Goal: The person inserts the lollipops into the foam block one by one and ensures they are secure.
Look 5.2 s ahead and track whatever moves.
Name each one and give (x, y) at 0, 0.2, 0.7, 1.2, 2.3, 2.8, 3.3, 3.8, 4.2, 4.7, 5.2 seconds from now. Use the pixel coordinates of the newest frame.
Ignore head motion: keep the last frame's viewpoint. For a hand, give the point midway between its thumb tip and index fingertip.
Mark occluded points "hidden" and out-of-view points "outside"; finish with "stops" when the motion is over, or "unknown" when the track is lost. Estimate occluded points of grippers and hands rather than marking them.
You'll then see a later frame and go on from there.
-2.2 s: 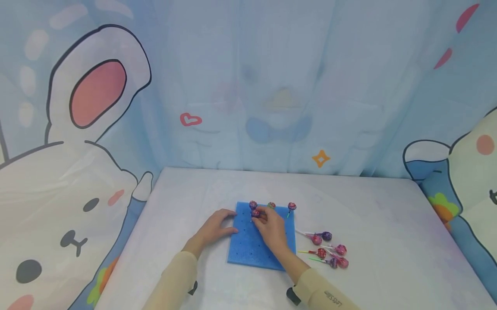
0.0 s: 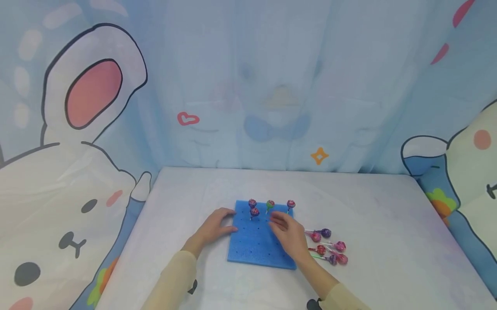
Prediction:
dark purple lollipop: (325, 233) (325, 233) (325, 233) (325, 233) (325, 233) (325, 232) (326, 231) (328, 228) (328, 226) (326, 223) (322, 221)
right hand: (284, 217) (289, 217) (305, 218) (322, 214) (341, 226) (338, 229) (337, 229) (339, 226) (339, 223) (338, 221) (333, 218)

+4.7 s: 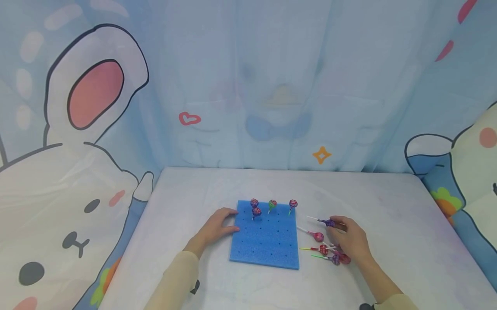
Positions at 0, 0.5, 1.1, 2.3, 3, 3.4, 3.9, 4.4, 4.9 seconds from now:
dark purple lollipop: (329, 223) (324, 220) (317, 218) (285, 217) (281, 215) (276, 212) stops
right hand: (341, 221) (336, 218) (328, 215) (297, 215) (293, 212) (288, 209) stops

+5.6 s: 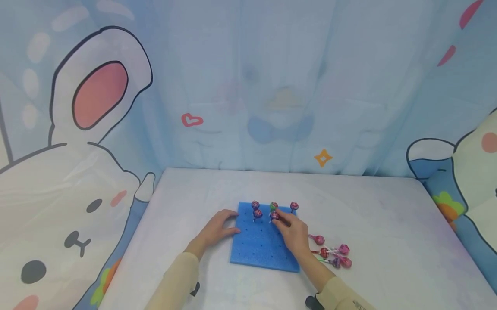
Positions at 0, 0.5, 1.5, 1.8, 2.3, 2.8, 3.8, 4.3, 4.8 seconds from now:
pink lollipop: (344, 250) (344, 250) (344, 250) (344, 250) (344, 250) (344, 248) (344, 234) (333, 225) (314, 216)
right hand: (287, 213) (289, 214) (326, 221) (342, 229) (357, 241) (354, 243) (354, 230) (342, 221) (325, 213)

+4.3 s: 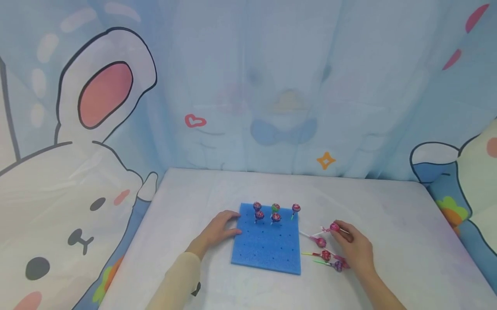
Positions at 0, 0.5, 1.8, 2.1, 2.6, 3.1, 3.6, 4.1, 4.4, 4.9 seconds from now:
pink lollipop: (335, 227) (316, 218) (287, 217) (283, 217) (283, 217) (285, 218) stops
right hand: (344, 223) (327, 215) (300, 215) (297, 216) (297, 216) (298, 217) (302, 217) (314, 216) (327, 215) (338, 219)

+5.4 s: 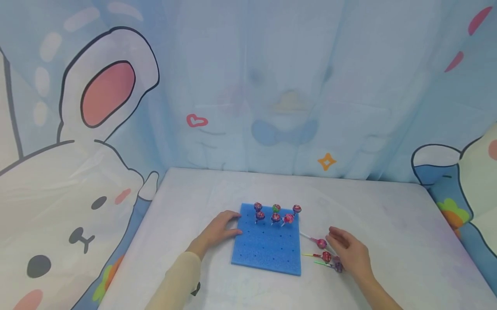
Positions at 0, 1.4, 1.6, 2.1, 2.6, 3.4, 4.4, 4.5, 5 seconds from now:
pink lollipop: (322, 244) (321, 240) (320, 238) (325, 233) (321, 230) (309, 231) (274, 225) (273, 225) (269, 226)
right hand: (340, 229) (331, 238) (331, 235) (335, 229) (332, 227) (321, 228) (285, 224) (284, 223) (280, 224)

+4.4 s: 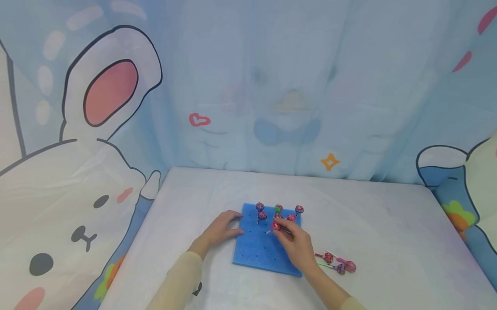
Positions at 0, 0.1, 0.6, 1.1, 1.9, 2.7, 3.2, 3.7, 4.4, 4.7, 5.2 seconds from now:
pink lollipop: (276, 226) (276, 226) (271, 226) stops
right hand: (287, 224) (286, 224) (282, 224) (277, 225) (275, 225) (280, 225) (288, 229) (308, 234) (345, 241) (352, 246) (356, 255)

